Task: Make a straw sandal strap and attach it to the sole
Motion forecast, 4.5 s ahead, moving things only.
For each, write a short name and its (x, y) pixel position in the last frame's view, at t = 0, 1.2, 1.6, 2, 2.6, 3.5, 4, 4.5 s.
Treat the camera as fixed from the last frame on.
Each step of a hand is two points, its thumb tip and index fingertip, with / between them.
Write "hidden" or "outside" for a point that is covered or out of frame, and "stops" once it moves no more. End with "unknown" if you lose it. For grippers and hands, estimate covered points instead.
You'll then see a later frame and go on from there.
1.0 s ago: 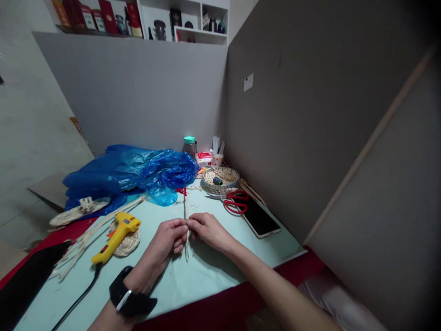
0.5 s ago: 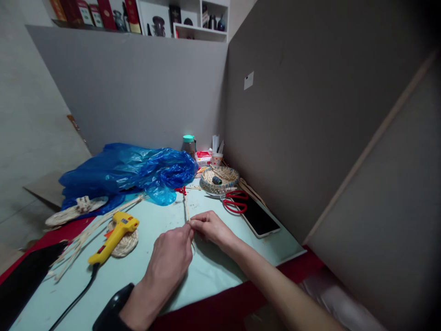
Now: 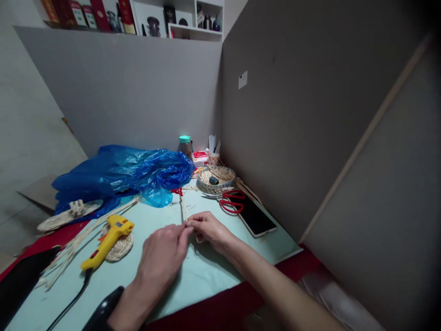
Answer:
left hand: (189, 230)/(186, 237) (187, 226)/(187, 235) (186, 224)/(184, 234) (188, 225)/(188, 232) (187, 238)/(193, 246) (194, 225)/(194, 234) (190, 229)/(189, 237) (189, 228)/(190, 236)
right hand: (180, 221)/(180, 226) (188, 232)/(188, 235) (184, 244)/(184, 246) (181, 225)/(184, 233) (182, 227)/(184, 231) (184, 224)/(185, 230) (185, 230)/(185, 227) (188, 242)/(182, 239)

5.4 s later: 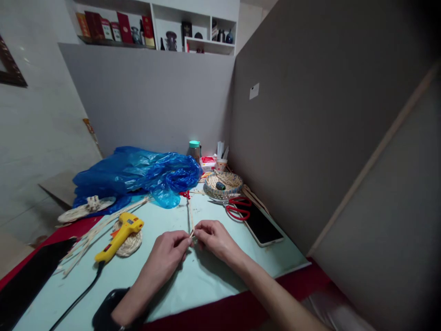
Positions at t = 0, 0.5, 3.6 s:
twisted straw cord: (189, 224) (192, 222) (187, 215)
left hand: (197, 236)/(192, 249) (202, 253)/(207, 257) (190, 225)/(188, 230)
right hand: (188, 230)/(192, 239) (193, 226)/(193, 235) (187, 238)/(192, 252)

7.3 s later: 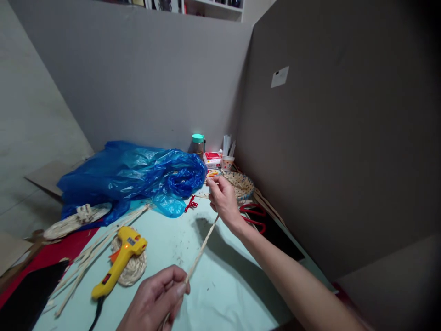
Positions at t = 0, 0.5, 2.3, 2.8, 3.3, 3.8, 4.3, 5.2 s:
twisted straw cord: (203, 246) (201, 245) (200, 266) (194, 264) (187, 262) (199, 236) (200, 232) (210, 248)
bunch of straw cords: (102, 243) (102, 243) (92, 242) (87, 226) (140, 241) (192, 258) (203, 253) (199, 239)
right hand: (206, 178)/(203, 182) (216, 181)/(212, 186) (143, 217)/(134, 214) (130, 212)/(129, 213) (194, 216)/(190, 224) (226, 223)/(211, 225) (229, 222)/(214, 224) (231, 216)/(217, 211)

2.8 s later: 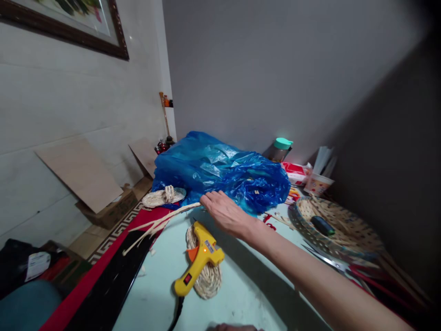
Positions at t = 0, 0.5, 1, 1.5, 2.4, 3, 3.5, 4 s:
twisted straw cord: (287, 326) (282, 320) (324, 307) (311, 290) (314, 316) (329, 307) (323, 301) (330, 303)
bunch of straw cords: (178, 211) (245, 272) outside outside (313, 305) (343, 309) (346, 320) (354, 322)
right hand: (208, 210)/(206, 210) (302, 261)/(295, 271) (358, 299)/(327, 287) (367, 302)/(337, 291) (355, 283)/(325, 261) (359, 298)/(343, 278) (367, 316)/outside (400, 314)/(374, 324)

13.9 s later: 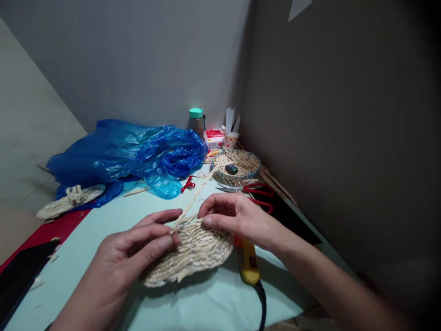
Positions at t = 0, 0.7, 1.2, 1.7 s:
twisted straw cord: (192, 200) (202, 202) (206, 201) (208, 206)
woven straw sole: (189, 252) (198, 252) stops
left hand: (175, 234)/(177, 240) (187, 238)/(189, 249) (193, 235)/(197, 244) (191, 236)/(189, 254)
right hand: (196, 224)/(202, 222) (202, 206)/(200, 210) (200, 208)/(204, 211) (204, 214)/(209, 213)

